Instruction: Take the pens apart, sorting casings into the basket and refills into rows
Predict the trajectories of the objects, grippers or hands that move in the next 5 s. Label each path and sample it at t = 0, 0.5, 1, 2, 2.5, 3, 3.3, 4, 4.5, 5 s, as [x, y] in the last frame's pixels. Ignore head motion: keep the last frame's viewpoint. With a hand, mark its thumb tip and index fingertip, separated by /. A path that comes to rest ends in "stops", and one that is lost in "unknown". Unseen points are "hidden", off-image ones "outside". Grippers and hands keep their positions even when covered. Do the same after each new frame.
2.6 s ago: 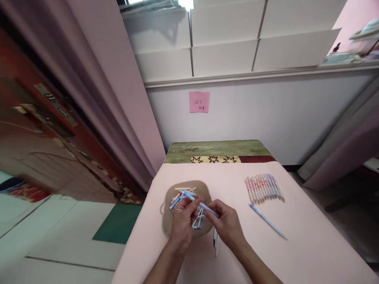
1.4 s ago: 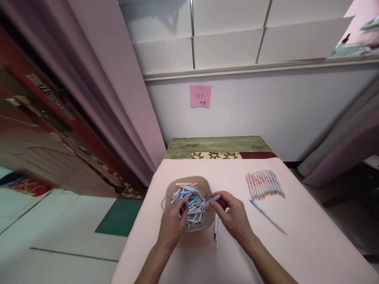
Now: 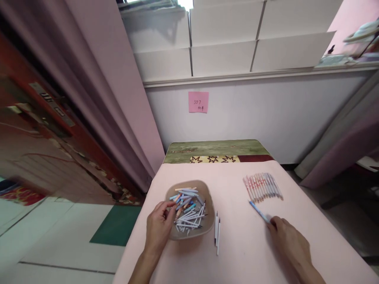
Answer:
light blue pen: [265, 218] [203, 209] [199, 205] [203, 207] [212, 208] [203, 208] [189, 194] hidden hidden hidden
few white pen refills: [217, 233] [217, 233] [217, 233] [217, 233] [217, 233] [217, 233] [217, 233] [217, 233] [221, 226] [225, 228]
bunch of white pen refills: [191, 219] [191, 219] [191, 219] [191, 219] [191, 219] [191, 219] [191, 219] [191, 219] [201, 220] [208, 220]
left hand: [178, 206]/[178, 206] [204, 205]/[203, 200] [197, 201]/[195, 196] [189, 202]/[187, 197] [182, 218]/[184, 209] [181, 219]/[183, 213] [176, 201]/[176, 195] [187, 205]/[190, 203] [191, 224]/[192, 208] [195, 229]/[196, 224]
right hand: [269, 222]/[270, 227] [212, 210]/[208, 224] [206, 212]/[206, 216] [213, 209]/[214, 207] [215, 208]/[213, 205] [207, 210]/[205, 209] [195, 197]/[193, 191] [235, 207]/[236, 209] [220, 228]/[224, 229] [228, 235]/[229, 235]

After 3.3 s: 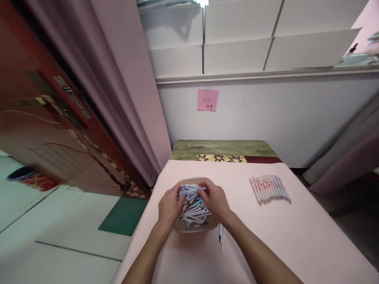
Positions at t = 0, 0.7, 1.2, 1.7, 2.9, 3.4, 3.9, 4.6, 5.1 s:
few white pen refills: [221, 235] [221, 235] [228, 223] [232, 225] [235, 230] [235, 234] [235, 234] [235, 234] hidden
bunch of white pen refills: [195, 215] [195, 215] [208, 214] [212, 214] hidden [198, 218] [213, 228] [241, 246] [239, 233]
left hand: [183, 196]/[183, 190] [194, 201]/[196, 198] [196, 219]/[198, 204] [201, 224]/[201, 220] unknown
right hand: [202, 193]/[200, 188] [241, 206]/[242, 208] [225, 226]/[229, 227] [233, 233]/[234, 233] [231, 212]/[232, 214] [203, 204]/[203, 207] [228, 202]/[226, 202] [254, 243]/[253, 242] [244, 215]/[240, 207]

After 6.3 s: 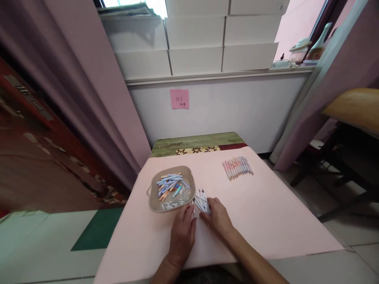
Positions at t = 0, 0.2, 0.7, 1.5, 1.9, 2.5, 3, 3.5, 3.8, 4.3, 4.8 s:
beige plastic basket: [172, 189] [171, 188] [160, 188] [157, 187] stops
bunch of white pen refills: [201, 204] [199, 202] [179, 210] [181, 195] stops
bunch of pink patterned pens: [237, 167] [237, 167] [237, 167] [234, 166] [228, 167] [216, 193] [215, 190] [219, 189] stops
left hand: [192, 218]/[194, 205] [181, 212]/[183, 200] [160, 208]/[167, 200] [217, 188]/[217, 182] [225, 165]/[220, 162] [219, 206]/[205, 195] [229, 210]/[220, 204] [202, 192]/[204, 189] [197, 189]/[199, 190] [198, 185]/[198, 187] [196, 185]/[194, 189]
right hand: [204, 213]/[207, 202] [200, 213]/[205, 198] [180, 203]/[182, 198] [242, 160]/[249, 160] [230, 161]/[235, 159] [220, 194]/[218, 181] [228, 195]/[226, 193] [208, 193]/[206, 208] [200, 198]/[203, 203] [207, 191]/[204, 199] [202, 200]/[208, 199]

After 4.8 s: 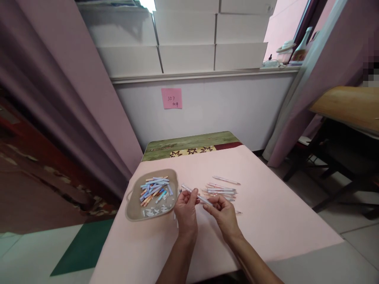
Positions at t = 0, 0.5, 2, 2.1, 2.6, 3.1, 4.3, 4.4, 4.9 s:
left hand: [197, 190]/[194, 194] [199, 191]/[196, 190] [190, 199]/[188, 198] [196, 201]/[195, 200] [205, 198]/[206, 196] [198, 192]/[197, 193] [201, 193]/[200, 192] [200, 193]/[198, 193] [197, 194]/[195, 193]
right hand: [204, 205]/[209, 204] [205, 203]/[207, 204] [210, 198]/[211, 204] [212, 195]/[212, 198] [204, 204]/[203, 203] [234, 192]/[228, 188] [210, 200]/[207, 213] [205, 207]/[210, 210] [204, 207]/[207, 208]

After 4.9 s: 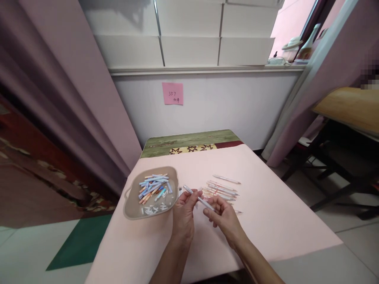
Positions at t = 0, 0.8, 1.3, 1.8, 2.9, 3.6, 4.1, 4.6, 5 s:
white and pink pen: [226, 179] [226, 179] [226, 179] [226, 179] [226, 178] [200, 197] [195, 197] stops
left hand: [198, 193]/[196, 192] [196, 193]/[193, 192] [180, 187]/[177, 187] [172, 189]/[169, 185] [201, 201]/[201, 200] [201, 192]/[203, 193] [196, 192]/[195, 193] [196, 192]/[196, 193] [195, 192]/[193, 193]
right hand: [206, 207]/[208, 207] [204, 208]/[205, 210] [208, 207]/[212, 209] [199, 206]/[199, 206] [236, 181]/[233, 180] [209, 201]/[201, 214] [206, 203]/[205, 211] [209, 199]/[202, 212] [202, 207]/[208, 208]

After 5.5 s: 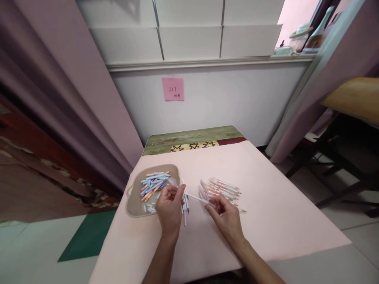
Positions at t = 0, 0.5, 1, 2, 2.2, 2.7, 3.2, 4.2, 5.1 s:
white and pink pen: hidden hidden [213, 197] [203, 200] [201, 200] [196, 197] [196, 198] [200, 205] hidden
left hand: [183, 186]/[178, 191] [181, 192]/[172, 185] [198, 201]/[195, 199] [202, 194]/[200, 192] [200, 193]/[198, 193] [196, 192]/[193, 190] [193, 192]/[191, 190] [181, 193]/[175, 194] [197, 201]/[199, 198]
right hand: [208, 207]/[211, 207] [200, 213]/[204, 218] [214, 198]/[211, 196] [212, 202]/[207, 219] [208, 208]/[212, 207] [206, 203]/[206, 210] [204, 208]/[209, 206] [202, 210]/[205, 212] [238, 209]/[238, 210]

